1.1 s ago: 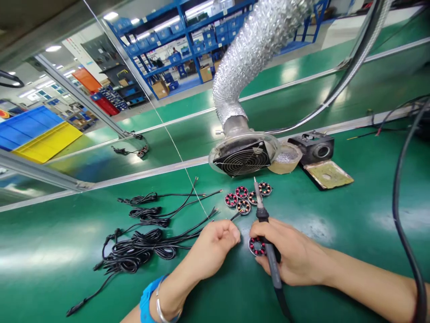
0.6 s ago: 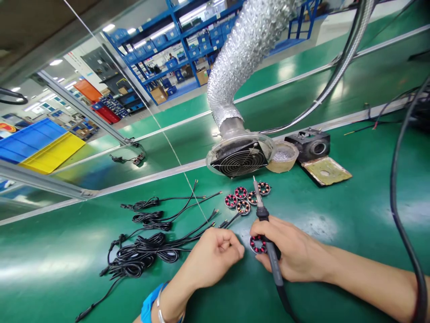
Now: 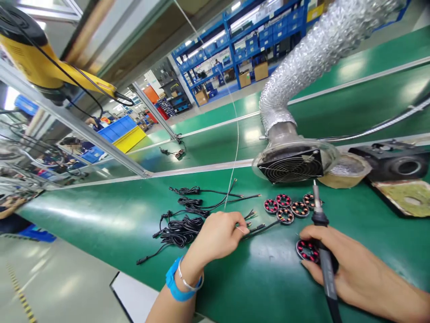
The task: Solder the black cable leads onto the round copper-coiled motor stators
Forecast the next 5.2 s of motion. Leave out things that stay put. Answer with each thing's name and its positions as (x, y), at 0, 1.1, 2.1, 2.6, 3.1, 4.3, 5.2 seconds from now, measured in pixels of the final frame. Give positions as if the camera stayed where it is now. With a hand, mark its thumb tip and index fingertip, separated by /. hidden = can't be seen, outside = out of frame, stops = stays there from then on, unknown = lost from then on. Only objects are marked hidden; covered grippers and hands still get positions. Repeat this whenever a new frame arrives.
soldering iron: (326, 260) (327, 260) (326, 254) (342, 259) (339, 259) (341, 259) (346, 252)
red-coiled motor stator: (308, 249) (310, 248) (311, 244) (318, 248) (316, 249) (312, 247) (317, 247)
bundled black cable: hidden (164, 208) (192, 248) (209, 246) (207, 244) stops
thin silver solder wire: (232, 175) (129, 195) (195, 179) (243, 170) (238, 171) (242, 171) (245, 173)
left hand: (244, 229)/(244, 234) (148, 208)/(154, 200) (217, 246)/(220, 232) (297, 247)/(293, 253) (297, 240)/(296, 259) (298, 241)/(296, 253) (294, 234)/(291, 243)
right hand: (309, 256)/(302, 240) (311, 251)/(302, 237) (317, 253)/(303, 232) (322, 253)/(316, 242) (311, 252)/(314, 245) (314, 240)/(308, 237) (319, 234)/(306, 226)

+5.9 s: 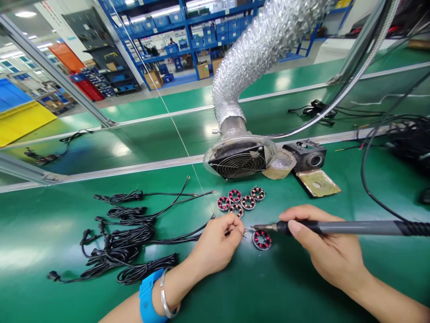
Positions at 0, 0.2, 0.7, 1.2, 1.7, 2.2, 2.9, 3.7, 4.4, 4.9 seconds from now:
soldering iron: (322, 228) (321, 229) (321, 242) (327, 252) (286, 248) (279, 252) (276, 248) (328, 252) (334, 266) (320, 257)
thin silver solder wire: (196, 175) (197, 176) (197, 178) (196, 177) (194, 174) (190, 174) stops
right hand: (289, 220)/(282, 220) (288, 221)/(283, 222) (286, 235)/(278, 234) (293, 244)/(284, 239) (264, 234)/(251, 229) (259, 240)/(246, 236) (259, 237)/(246, 230) (297, 249)/(284, 246) (304, 260)/(286, 252) (286, 238)/(274, 223)

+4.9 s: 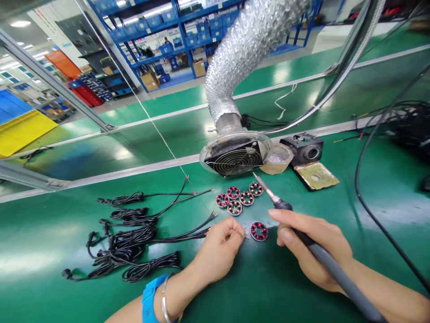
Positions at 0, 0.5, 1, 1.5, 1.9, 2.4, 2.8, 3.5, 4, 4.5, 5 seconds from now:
soldering iron: (314, 249) (283, 250) (279, 252) (278, 240) (277, 239) (281, 234) (327, 247) (320, 251) (327, 252) (329, 187) (279, 241)
red-coiled motor stator: (259, 231) (256, 231) (256, 231) (256, 231) (253, 230) (253, 225) stops
right hand: (282, 232)/(269, 218) (261, 238)/(251, 239) (260, 237)/(249, 237) (260, 231)/(252, 228) (259, 235)/(251, 231) (265, 228)/(252, 217) (298, 245)/(282, 238) (293, 250)/(279, 246) (300, 249)/(282, 241) (306, 178)/(301, 167) (257, 234)/(254, 227)

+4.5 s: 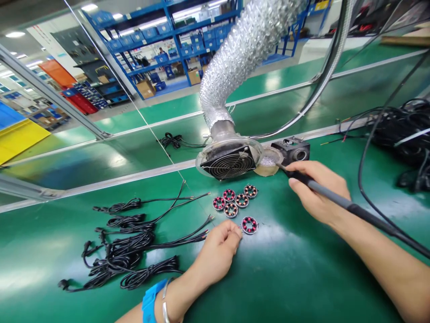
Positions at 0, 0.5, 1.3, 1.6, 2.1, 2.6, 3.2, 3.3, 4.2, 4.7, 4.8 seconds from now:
soldering iron: (314, 186) (273, 239) (266, 249) (266, 247) (267, 247) (268, 249) (265, 244) stops
red-coiled motor stator: (249, 225) (249, 226) (254, 245) (255, 243) (255, 243) (258, 251) (276, 288) stops
copper-coiled motor stator: (230, 210) (230, 210) (230, 210) (230, 210) (230, 210) (230, 210) (245, 235) (244, 239) stops
thin silver solder wire: (183, 178) (179, 180) (196, 182) (192, 184) (195, 184) (197, 182) (196, 182) (182, 184) (191, 182) (200, 181) (190, 181)
left hand: (240, 233)/(240, 240) (236, 232)/(235, 241) (243, 250)/(246, 267) (243, 248)/(247, 261) (241, 249)/(246, 259) (226, 237)/(240, 234) (233, 229)/(239, 235) (235, 229)/(235, 241) (236, 242)/(232, 242) (236, 251)/(234, 257) (234, 251)/(231, 257)
right hand: (295, 178)/(290, 169) (253, 234)/(249, 227) (259, 253)/(245, 248) (259, 249)/(248, 247) (258, 248)/(245, 245) (258, 256)/(246, 248) (254, 243)/(243, 234) (253, 245)/(241, 238) (254, 243)/(244, 236) (255, 245)/(246, 237) (255, 246)/(246, 239)

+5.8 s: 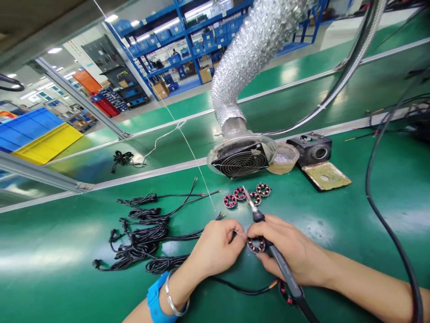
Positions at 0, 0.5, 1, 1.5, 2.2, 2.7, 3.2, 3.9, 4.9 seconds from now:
soldering iron: (273, 250) (280, 243) (280, 240) (285, 241) (293, 244) (286, 237) (282, 252) (286, 238) (285, 240)
copper-coiled motor stator: (256, 243) (262, 234) (262, 234) (261, 234) (263, 233) hidden hidden (259, 233) (257, 234)
bundled black cable: hidden hidden (140, 253) (140, 256) (164, 257) (164, 253) (167, 251) (168, 249) (168, 246)
thin silver solder wire: (204, 179) (194, 175) (165, 176) (202, 179) (207, 172) (205, 170) (203, 174) (194, 176) (197, 175)
left hand: (248, 234)/(244, 242) (211, 241)/(208, 241) (168, 221)/(167, 225) (202, 248)/(193, 251) (251, 237)/(253, 243) (250, 224)/(249, 236) (252, 231)/(252, 243) (254, 234)/(255, 243) (256, 227)/(248, 241)
right hand: (269, 252)/(250, 240) (266, 239)/(257, 229) (266, 243)/(257, 229) (266, 242)/(259, 225) (265, 238)/(263, 231) (259, 232)/(260, 221) (259, 237)/(252, 234) (263, 227)/(255, 225) (264, 229)/(253, 227)

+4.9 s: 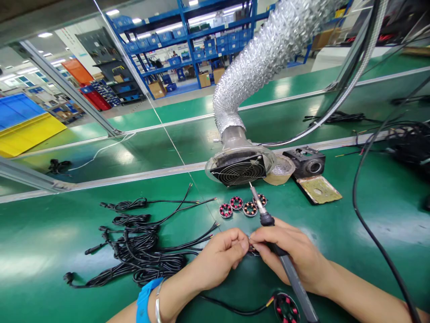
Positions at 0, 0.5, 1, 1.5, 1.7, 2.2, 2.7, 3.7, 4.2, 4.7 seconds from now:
soldering iron: (284, 257) (279, 251) (267, 250) (271, 251) (273, 251) (313, 237) (313, 238) (318, 257) (315, 261) (317, 263)
left hand: (254, 241)/(244, 255) (244, 233)/(239, 243) stops
right hand: (261, 243)/(252, 241) (261, 239)/(252, 234) (250, 238)/(240, 234) (251, 238)/(241, 233) (255, 236)/(243, 229) (282, 231)/(273, 226) (282, 234)/(274, 231) (289, 249)/(276, 246) (287, 255)/(273, 251) (288, 256)/(276, 250)

